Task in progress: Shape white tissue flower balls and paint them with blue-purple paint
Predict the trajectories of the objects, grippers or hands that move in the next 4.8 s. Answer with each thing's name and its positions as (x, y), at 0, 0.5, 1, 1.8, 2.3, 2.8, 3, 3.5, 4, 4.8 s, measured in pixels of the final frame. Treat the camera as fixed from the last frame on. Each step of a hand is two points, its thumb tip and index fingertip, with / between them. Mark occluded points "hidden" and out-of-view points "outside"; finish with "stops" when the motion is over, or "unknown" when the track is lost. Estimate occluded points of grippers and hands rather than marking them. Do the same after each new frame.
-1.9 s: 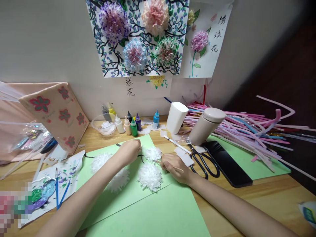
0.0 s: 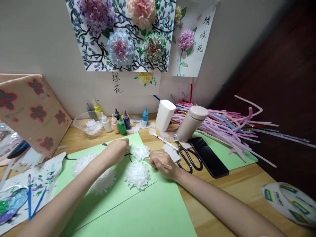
thin wooden stick: (162, 165) (158, 164) (167, 163) (162, 163) (159, 160) (163, 157) (166, 162) (158, 163) (161, 152) (152, 142)
left hand: (124, 149)/(122, 155) (123, 149)/(123, 155) (134, 147)/(137, 150) (142, 158)/(146, 162) (129, 148)/(134, 150) (120, 151)/(135, 142) (119, 152)/(135, 141) (120, 153)/(136, 141) stops
right hand: (154, 158)/(155, 168) (150, 159)/(151, 168) (158, 153)/(158, 166) (154, 156)/(155, 167) (152, 151)/(154, 163) (156, 148)/(157, 162) (158, 152)/(159, 167) (150, 157)/(153, 167) (155, 145)/(156, 159) (152, 135)/(149, 138)

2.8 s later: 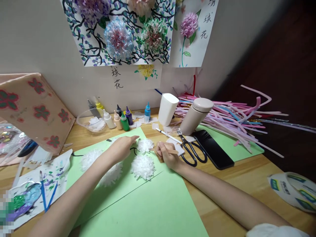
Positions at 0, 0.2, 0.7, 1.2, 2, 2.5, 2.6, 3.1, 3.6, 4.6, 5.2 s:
thin wooden stick: (167, 151) (170, 156) (162, 157) (165, 146) (155, 137) (170, 145) (171, 146) (169, 151) (177, 159) (169, 158) (170, 159)
small white tissue square: hidden hidden hidden hidden hidden (156, 145) (158, 147) (155, 154) (154, 152) hidden hidden
left hand: (125, 147)/(139, 137) (124, 148)/(139, 137) (124, 149)/(139, 137) (124, 149)/(140, 137) (123, 151)/(140, 139) (124, 149)/(140, 137) (131, 146)/(141, 136) (154, 149)/(151, 151) (152, 150)/(151, 150) (133, 144)/(138, 145) (134, 145)/(139, 148)
right hand: (160, 143)/(161, 157) (162, 147)/(164, 161) (154, 152)/(157, 161) (159, 140)/(160, 154) (155, 131)/(152, 133) (161, 144)/(164, 144) (162, 146)/(165, 146) (160, 151)/(162, 151) (171, 149)/(169, 164) (161, 150)/(161, 161) (162, 150)/(164, 162)

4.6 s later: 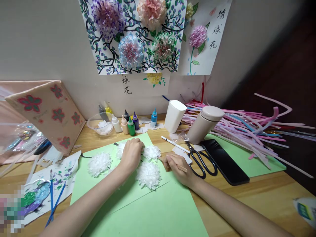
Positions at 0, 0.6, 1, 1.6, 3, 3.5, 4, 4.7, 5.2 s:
thin wooden stick: (175, 166) (177, 167) (184, 168) (187, 169) (178, 163) (177, 168) stops
small white tissue square: hidden hidden (144, 130) (144, 130) (159, 161) (157, 157) hidden hidden hidden
left hand: (139, 148)/(144, 150) (140, 149)/(144, 153) (140, 146)/(143, 149) (138, 136)/(140, 135) (158, 158)/(158, 159) (158, 155)/(158, 157) (140, 148)/(144, 151) (137, 151)/(146, 143) (136, 151)/(147, 142)
right hand: (167, 157)/(168, 169) (168, 157)/(170, 170) (174, 157)/(174, 171) (178, 158)/(177, 172) (173, 152)/(171, 167) (169, 160)/(170, 173) (166, 158)/(169, 171) (168, 159)/(170, 173) (167, 157)/(170, 171)

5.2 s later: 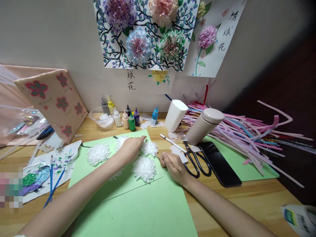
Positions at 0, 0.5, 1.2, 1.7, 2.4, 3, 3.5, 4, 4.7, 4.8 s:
thin wooden stick: (171, 164) (177, 165) (180, 165) (174, 168) (169, 167) (165, 159) (163, 145) (155, 132) (159, 130) (163, 133)
small white tissue square: (144, 126) (144, 126) (144, 125) (152, 157) (150, 155) hidden hidden hidden hidden hidden
left hand: (134, 146)/(146, 137) (133, 146)/(145, 136) (137, 131)/(144, 127) (142, 153)/(152, 156) (143, 154)/(152, 155) (133, 148)/(141, 140) (131, 149)/(142, 140) (130, 150)/(142, 141) stops
right hand: (164, 154)/(165, 166) (170, 153)/(169, 168) (172, 153)/(170, 167) (165, 158)/(165, 171) (161, 159)/(163, 170) (156, 150)/(159, 162) (155, 138)/(157, 154) (153, 133)/(152, 134) (158, 131)/(155, 132) (160, 133)/(158, 133)

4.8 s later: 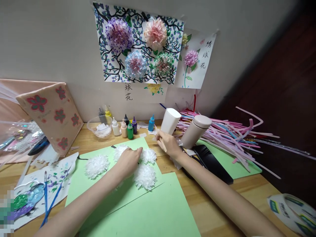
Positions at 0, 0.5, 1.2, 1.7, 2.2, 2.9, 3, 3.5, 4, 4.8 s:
thin wooden stick: (161, 140) (174, 154) (172, 168) (169, 166) (170, 163) (168, 164) (166, 163) (167, 164) (162, 167) (164, 171)
small white tissue square: (155, 135) (161, 152) (145, 147) (144, 147) (153, 162) (151, 155) (151, 155) hidden hidden hidden
left hand: (131, 159)/(141, 151) (135, 154)/(142, 147) (143, 147)/(141, 148) (141, 145)/(141, 148) (151, 158)/(149, 159) (149, 153)/(148, 156) (149, 153)/(149, 156) (131, 150)/(138, 140) (132, 153)/(140, 141) (132, 153)/(141, 142)
right hand: (159, 140)/(156, 140) (166, 152)/(168, 153) (171, 161)/(164, 169) (165, 163)/(162, 168) (162, 157)/(160, 162) (166, 156)/(162, 164) (164, 156)/(161, 163) (161, 158)/(159, 164) (156, 162)/(156, 168) (156, 165)/(157, 171)

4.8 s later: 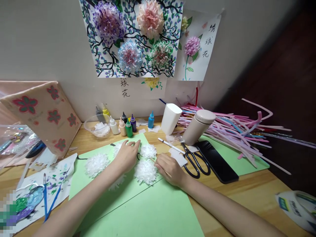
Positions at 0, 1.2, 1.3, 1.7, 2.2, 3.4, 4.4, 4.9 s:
thin wooden stick: (164, 170) (180, 160) (181, 160) (182, 160) (170, 167) (166, 165) (168, 166) (166, 170)
small white tissue square: (142, 131) (144, 131) (145, 130) (152, 159) (148, 155) (153, 165) hidden hidden
left hand: (131, 152)/(140, 140) (140, 139)/(146, 135) (138, 138)/(145, 133) (142, 159)/(154, 160) (139, 152)/(148, 152) (149, 166)/(156, 166) (129, 159)/(139, 157) (128, 161)/(140, 156)
right hand: (156, 165)/(157, 171) (175, 151)/(167, 158) (175, 151)/(167, 157) (177, 151)/(170, 157) (167, 155)/(164, 167) (165, 158)/(163, 168) (162, 158)/(161, 167) (158, 165)/(157, 170)

